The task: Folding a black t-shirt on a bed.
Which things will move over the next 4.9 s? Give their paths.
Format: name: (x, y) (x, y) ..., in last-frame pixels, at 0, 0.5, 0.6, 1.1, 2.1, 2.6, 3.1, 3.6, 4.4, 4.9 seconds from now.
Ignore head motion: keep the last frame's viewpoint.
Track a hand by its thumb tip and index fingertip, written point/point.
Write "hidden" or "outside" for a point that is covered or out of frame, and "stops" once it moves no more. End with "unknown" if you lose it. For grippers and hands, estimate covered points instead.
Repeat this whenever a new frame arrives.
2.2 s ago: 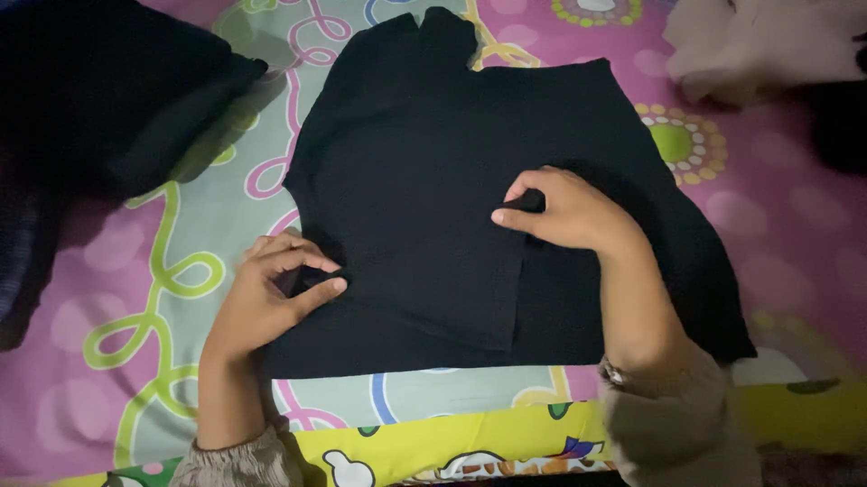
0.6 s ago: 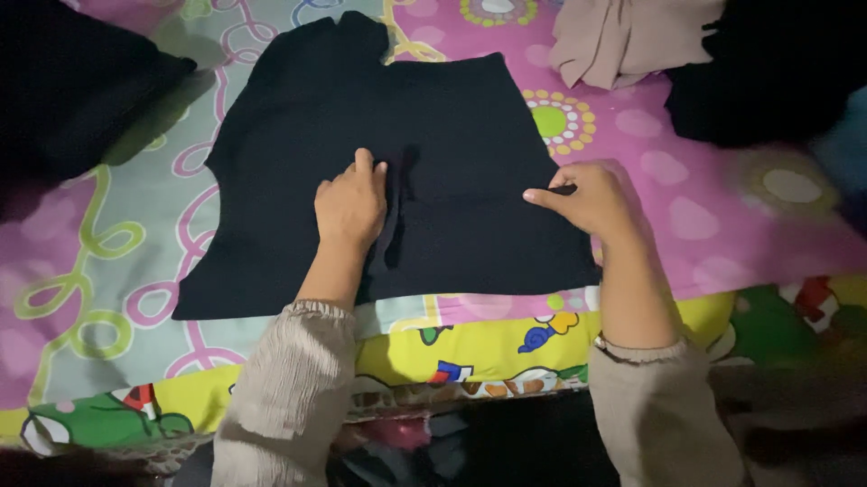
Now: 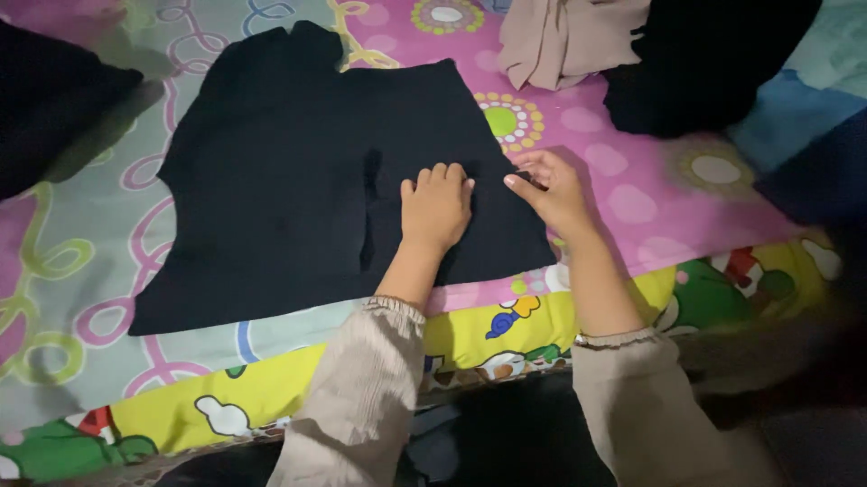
black t-shirt: (339, 187) (341, 186) (340, 185) (342, 186) (341, 190) (332, 190) (321, 193) stops
left hand: (471, 184)/(458, 177) (468, 178)/(457, 176) (468, 180)/(455, 177) (467, 184)/(452, 165) (229, 251)/(221, 243) (200, 259)/(199, 242) (237, 287)/(209, 238) (173, 278)/(160, 251) (170, 283)/(178, 271) (165, 291)/(178, 269)
right hand: (508, 181)/(514, 163) (510, 184)/(522, 164) (507, 191)/(520, 163) (502, 172)/(500, 157) (280, 240)/(266, 218) (320, 198)/(335, 184) (312, 289)/(290, 245) (337, 287)/(322, 266) (356, 275)/(348, 272) (363, 281)/(364, 280)

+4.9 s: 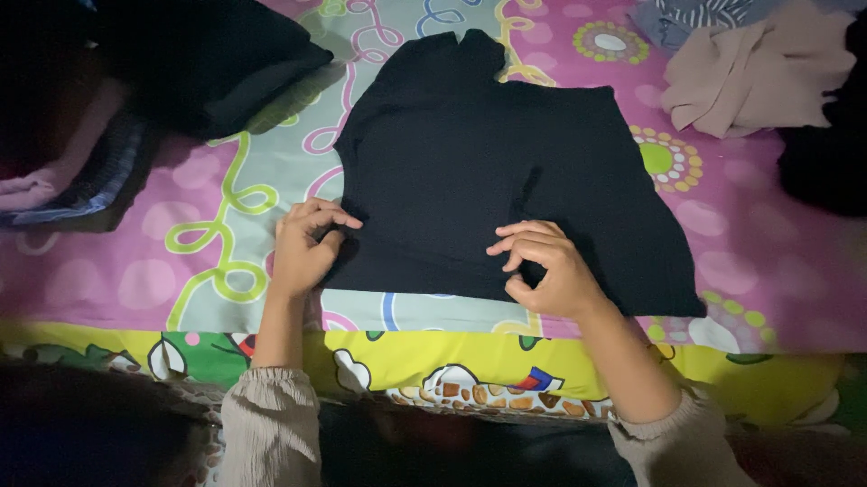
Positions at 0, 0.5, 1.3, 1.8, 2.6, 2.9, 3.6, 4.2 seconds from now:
black t-shirt: (494, 192) (487, 185) (497, 185) (504, 183) (496, 180) (499, 180) (507, 175) (511, 182)
left hand: (338, 238)/(354, 223) (426, 225)/(422, 189) (473, 200)/(443, 194) (506, 183)/(484, 174) (562, 185)/(548, 180) (561, 186)/(550, 178) (612, 287)/(616, 240) (645, 328)/(643, 270)
right hand: (513, 276)/(518, 275) (439, 229)/(437, 206) (648, 227)/(644, 219) (650, 210)/(664, 197) (649, 219)/(665, 196) (654, 254)/(673, 208) (703, 299)/(694, 240) (604, 232)/(612, 197)

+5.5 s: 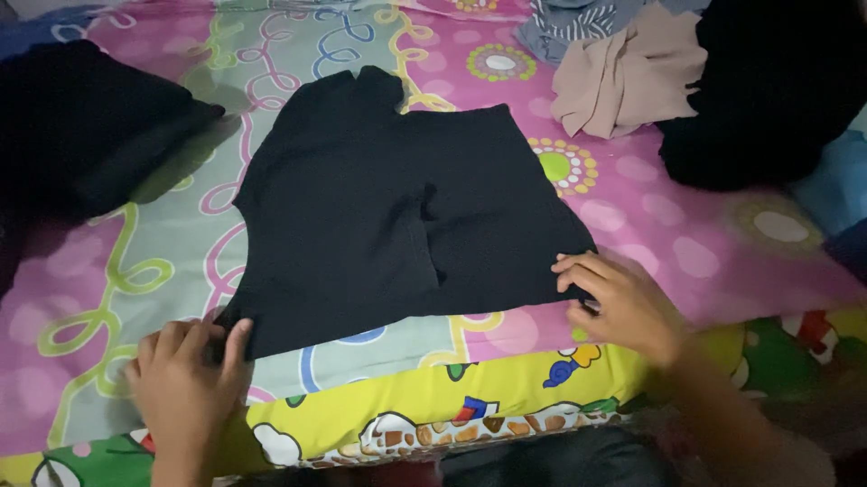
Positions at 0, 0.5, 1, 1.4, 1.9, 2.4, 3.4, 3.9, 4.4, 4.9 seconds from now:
left hand: (243, 331)/(213, 341) (223, 325)/(204, 321) (412, 349)/(412, 313) (438, 344)/(437, 319) (499, 326)/(479, 272) (375, 273)/(364, 233) (342, 212)/(324, 213) (316, 191)/(292, 164) (257, 155)/(256, 150) (250, 139)/(249, 140)
right hand: (572, 302)/(569, 287) (575, 304)/(571, 293) (474, 331)/(456, 315) (469, 328)/(457, 306) (500, 269)/(497, 224) (513, 248)/(527, 210) (482, 188)/(494, 178) (454, 153)/(463, 128) (490, 123)/(504, 98) (514, 112)/(522, 97)

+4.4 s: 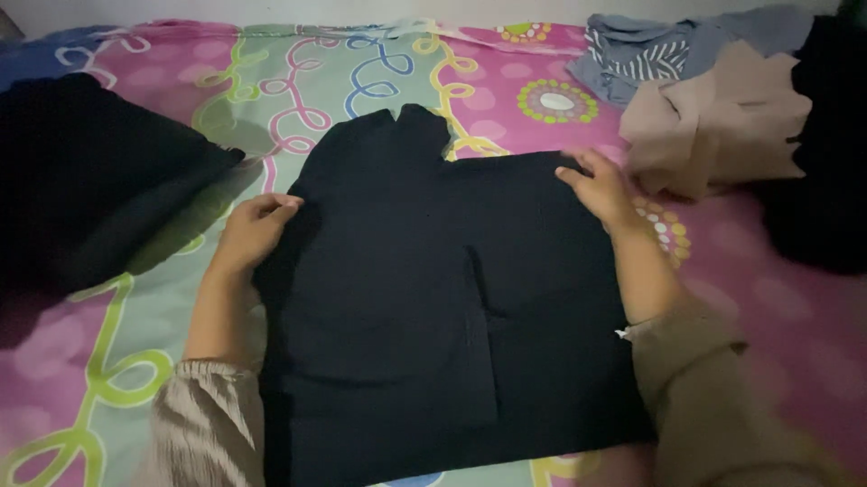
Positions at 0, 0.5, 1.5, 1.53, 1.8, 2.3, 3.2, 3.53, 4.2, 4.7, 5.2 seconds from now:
black t-shirt: (444, 295) (451, 290) (453, 311) (453, 314) (459, 330) (468, 334) (469, 324) (468, 321) (472, 323) (469, 338) (462, 336)
left hand: (296, 206)/(295, 198) (290, 189)/(288, 187) (259, 211)/(264, 214) (257, 213)/(262, 219) (274, 233)/(295, 236) (278, 281)/(255, 282) (287, 331)/(277, 322) (280, 330)/(281, 326) (300, 323)/(285, 323) (292, 287)/(276, 311) (272, 285)/(266, 282)
right hand: (558, 173)/(574, 144) (584, 160)/(592, 142) (620, 198)/(616, 178) (624, 206)/(620, 186) (636, 238)/(618, 211) (650, 238)/(646, 227) (658, 314)/(658, 299) (659, 318)/(660, 305) (652, 283)/(654, 292) (603, 253)/(620, 254) (613, 242)/(620, 246)

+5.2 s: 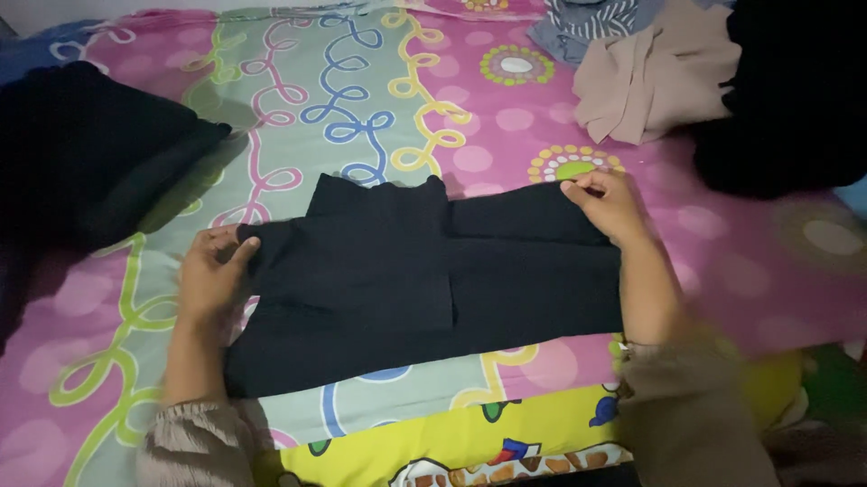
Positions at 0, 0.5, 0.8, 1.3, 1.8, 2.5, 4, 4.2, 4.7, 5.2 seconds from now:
black t-shirt: (431, 281) (438, 281) (438, 277) (441, 269) (419, 267) (429, 290) (434, 282) (431, 285) stops
left hand: (253, 242)/(247, 240) (264, 251)/(236, 237) (265, 244)/(249, 234) (272, 247)/(274, 228) (268, 245)/(277, 220) (311, 389)/(319, 323) (301, 288)/(309, 284) (358, 256)/(329, 275) (339, 240)/(333, 240) (379, 233)/(356, 230)
right hand: (564, 188)/(571, 192) (567, 190)/(576, 186) (480, 252)/(490, 238) (356, 191)/(355, 153) (361, 179)/(359, 163) (414, 391)/(390, 373) (485, 281)/(475, 241) (489, 288)/(486, 259) (482, 270)/(482, 263) (471, 290)/(481, 276)

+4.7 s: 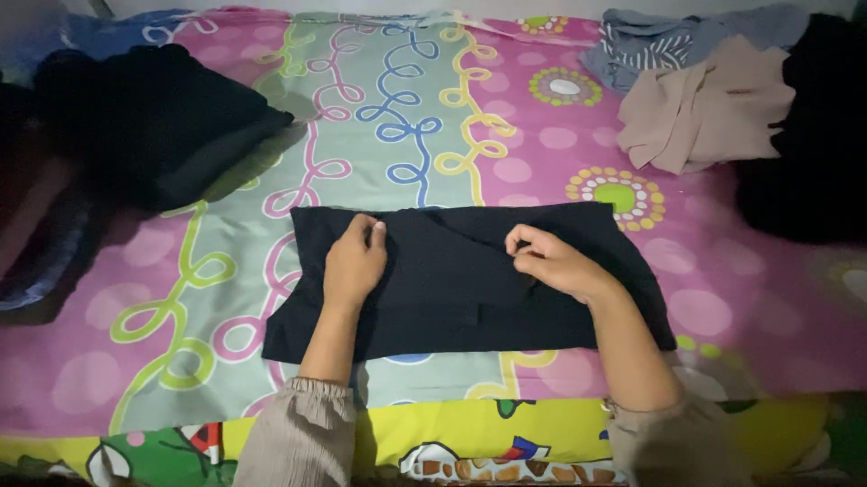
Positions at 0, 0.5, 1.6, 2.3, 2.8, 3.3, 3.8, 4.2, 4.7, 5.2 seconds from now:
black t-shirt: (463, 280) (462, 277) (462, 274) (464, 273) (463, 276) (459, 273) (461, 274) (457, 277) (463, 270) (444, 274)
left hand: (382, 224)/(376, 224) (419, 221)/(397, 217) (373, 242)/(345, 247) (316, 234)/(317, 239) (322, 235)/(314, 238) (395, 231)/(378, 230) (385, 215)/(371, 221) (456, 267)/(439, 226) (337, 238)/(305, 224) (295, 207)/(283, 209)
right hand: (515, 265)/(514, 258) (503, 281)/(513, 269) (502, 285)/(494, 248) (509, 279)/(502, 230) (510, 279)/(489, 248) (497, 265)/(503, 257) (507, 277)/(497, 254) (488, 276)/(478, 247) (565, 297)/(542, 250) (614, 286)/(613, 283)

